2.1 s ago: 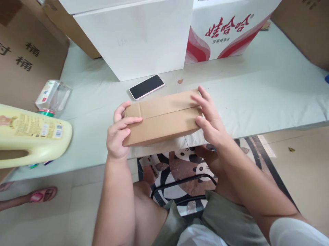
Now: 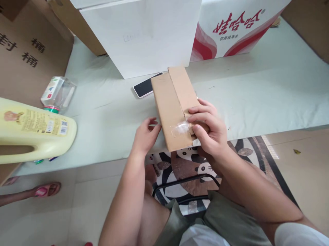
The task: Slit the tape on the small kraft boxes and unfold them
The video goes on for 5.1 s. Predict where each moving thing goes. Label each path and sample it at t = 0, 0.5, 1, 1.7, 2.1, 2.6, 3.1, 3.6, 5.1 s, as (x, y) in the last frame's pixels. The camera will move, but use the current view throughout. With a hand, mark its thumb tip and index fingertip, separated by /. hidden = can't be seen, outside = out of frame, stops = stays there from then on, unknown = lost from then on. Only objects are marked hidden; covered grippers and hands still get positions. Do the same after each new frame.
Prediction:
white utility knife: hidden (194, 97) (194, 97) (199, 104) (230, 99) (250, 145) (230, 170) (217, 167) (226, 176)
left hand: (161, 123)/(161, 120) (167, 133)/(175, 115) (163, 132)/(174, 116) (163, 132)/(171, 116) (162, 133)/(171, 116) (163, 133)/(171, 115) (164, 133)/(173, 115) stops
right hand: (192, 125)/(187, 125) (187, 129)/(182, 127) (187, 128)/(182, 127) (197, 118)/(197, 116) (230, 105)/(211, 88) (236, 136)/(211, 131) (201, 142)/(198, 148) (196, 141)/(193, 148) (201, 145)/(196, 154)

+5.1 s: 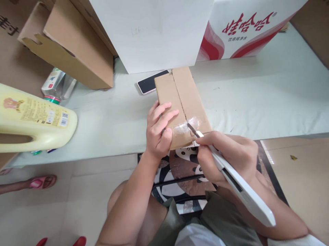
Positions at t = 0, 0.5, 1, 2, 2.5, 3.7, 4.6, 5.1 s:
small kraft cardboard box: (181, 107) (181, 107) (179, 107) (177, 105) (170, 104) (158, 118) (181, 131) (160, 95)
white utility knife: (234, 176) (233, 174) (248, 129) (225, 105) stops
left hand: (169, 129)/(179, 113) (169, 129)/(178, 112) (165, 131)/(173, 112) (151, 116)/(146, 113) (138, 112)/(133, 112) unknown
right hand: (208, 144)/(202, 153) (203, 144)/(200, 151) (223, 111)/(220, 109) (200, 121)/(198, 107) (192, 129)/(198, 104) (213, 108)/(209, 118) (215, 110)/(209, 104) (224, 105)/(212, 112)

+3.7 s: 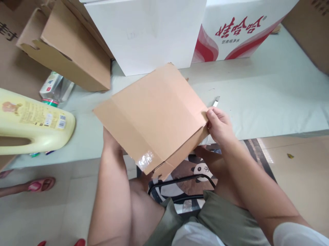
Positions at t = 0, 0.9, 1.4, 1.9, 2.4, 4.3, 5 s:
small kraft cardboard box: (154, 120) (175, 132) (154, 97) (276, 87) hidden (277, 35) (277, 35)
small kraft cardboard box: (68, 50) (68, 50) (68, 50) (68, 50) (68, 50) (179, 111) (168, 103)
right hand: (206, 109)/(203, 118) (208, 111)/(203, 105) (217, 106)/(206, 112) (285, 117)/(297, 123) unknown

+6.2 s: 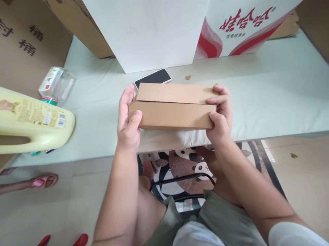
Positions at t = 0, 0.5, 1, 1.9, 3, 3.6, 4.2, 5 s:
small kraft cardboard box: (174, 107) (177, 108) (161, 96) (188, 96) (181, 111) (178, 113) stops
white utility knife: (225, 100) (225, 100) (225, 100) (225, 100) (215, 106) (220, 124) (207, 124) hidden
left hand: (141, 115)/(131, 89) (142, 112)/(142, 102) (117, 109)/(120, 102) (166, 113)/(171, 112) (160, 116)/(171, 103) (170, 120)/(180, 102) (170, 120)/(181, 104) (166, 122)/(177, 102)
right hand: (210, 111)/(206, 98) (212, 112)/(202, 97) (208, 105)/(200, 97) (212, 121)/(195, 107) (210, 115)/(206, 111) (207, 124)/(204, 114) (195, 124)/(190, 118) unknown

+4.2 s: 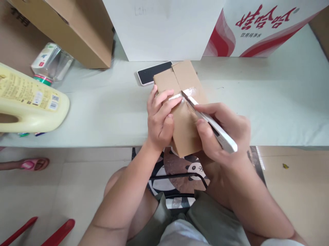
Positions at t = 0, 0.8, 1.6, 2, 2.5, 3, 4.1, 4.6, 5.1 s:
small kraft cardboard box: (181, 109) (182, 108) (172, 97) (179, 99) (180, 101) (165, 116) (172, 102) outside (325, 18)
white utility knife: (212, 124) hidden (214, 102) stops
left hand: (171, 115)/(185, 100) (168, 117)/(181, 98) (139, 108)/(143, 97) (138, 107)/(140, 100) (139, 103)/(142, 97) (120, 95)/(127, 100) (133, 96)/(133, 95) (142, 94)/(156, 102) (160, 87)/(167, 98)

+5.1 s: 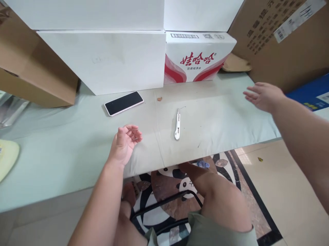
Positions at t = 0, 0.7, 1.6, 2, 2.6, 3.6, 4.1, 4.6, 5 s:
small kraft cardboard box: (36, 68) (36, 68) (35, 65) (62, 89) (140, 146) (149, 150) (131, 128) (156, 126) (157, 127)
left hand: (118, 125)/(134, 129) (81, 139)/(119, 140) (17, 149)/(75, 148) (18, 154)/(38, 158) (19, 159)/(60, 142) (99, 142)/(108, 140) (71, 137)/(73, 132) (110, 131)/(134, 134) (129, 134)/(140, 137)
right hand: (250, 89)/(251, 88) (210, 108)/(210, 105) (26, 100)/(18, 96) (46, 109)/(52, 116) (169, 157)/(161, 154) (169, 177)/(162, 160) (163, 163)/(165, 134) unknown

